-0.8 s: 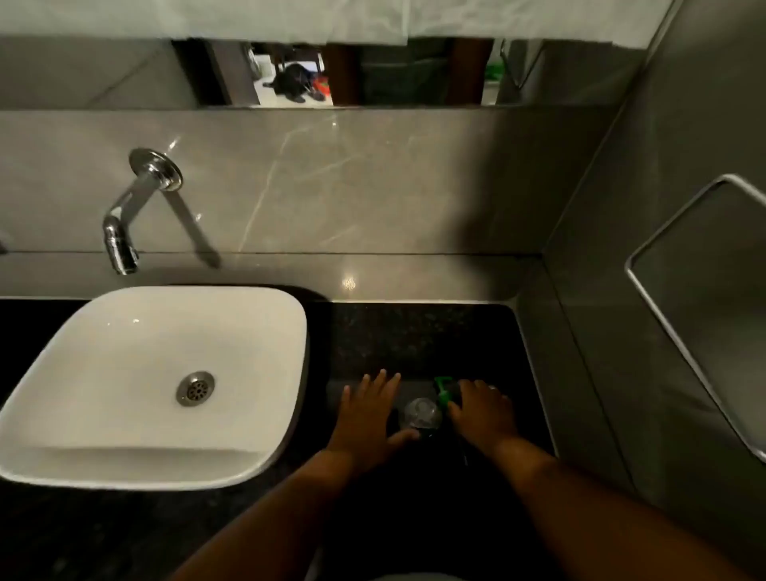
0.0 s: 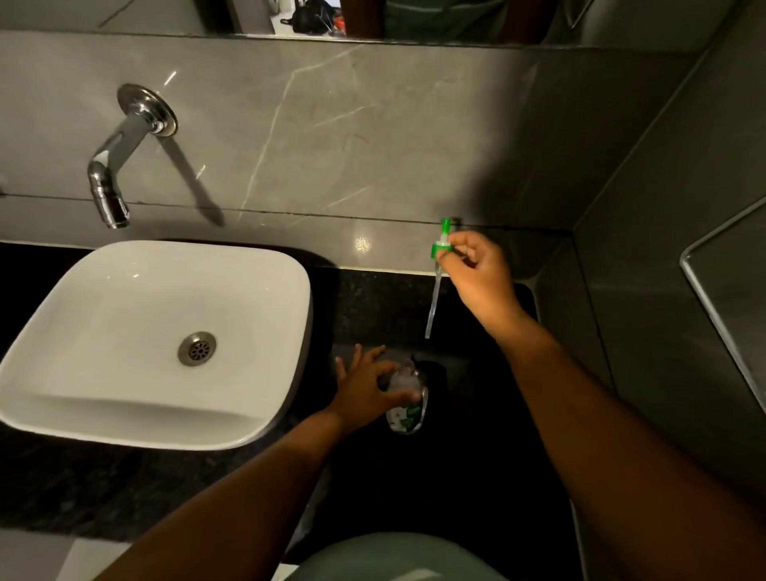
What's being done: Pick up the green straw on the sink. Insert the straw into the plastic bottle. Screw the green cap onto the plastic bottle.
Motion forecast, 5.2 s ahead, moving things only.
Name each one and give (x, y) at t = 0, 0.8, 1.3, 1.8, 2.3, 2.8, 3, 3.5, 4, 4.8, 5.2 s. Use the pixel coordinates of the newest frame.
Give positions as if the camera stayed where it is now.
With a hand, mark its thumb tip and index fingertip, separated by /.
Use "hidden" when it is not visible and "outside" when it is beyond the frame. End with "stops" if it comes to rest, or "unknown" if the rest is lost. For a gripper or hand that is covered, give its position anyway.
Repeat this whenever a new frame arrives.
green pump cap with straw: (442, 253) (410, 364) (428, 370) (429, 373) (421, 370) (432, 374) (425, 370) (427, 373) (432, 367) (430, 351) (431, 372)
left hand: (416, 395)/(407, 370) (417, 397)/(404, 365) (433, 402)/(421, 368) (433, 402)/(423, 372) (426, 399)/(416, 369) (433, 402)/(423, 373) (428, 396)/(417, 369) (432, 399)/(418, 370) (438, 401)/(432, 369) (429, 382)/(418, 362) (425, 394)/(418, 370)
right hand: (435, 251)/(439, 243) (402, 381)/(418, 357) (420, 387)/(440, 346) (414, 385)/(441, 344) (419, 388)/(436, 342) (407, 386)/(437, 341) (420, 388)/(442, 342) (417, 388)/(443, 346) (423, 386)/(414, 362) (414, 367)/(433, 334) (416, 388)/(433, 355)

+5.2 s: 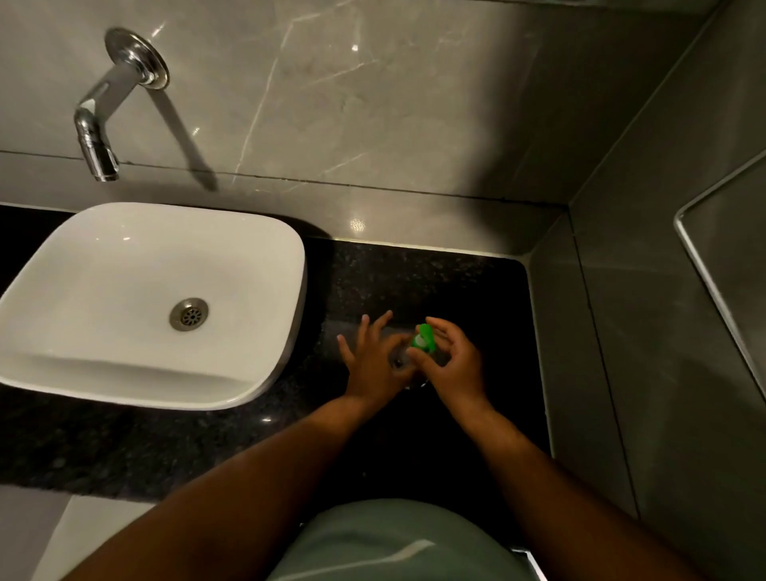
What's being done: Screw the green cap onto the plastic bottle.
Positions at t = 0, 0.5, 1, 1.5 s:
green pump cap with straw: (424, 340) (420, 358) stops
left hand: (418, 362)/(411, 339) (428, 387)/(410, 339) (418, 382)/(413, 342) (421, 377)/(412, 346)
right hand: (408, 354)/(427, 323) (455, 379)/(454, 350) (414, 360)/(415, 343) (416, 358)/(419, 352)

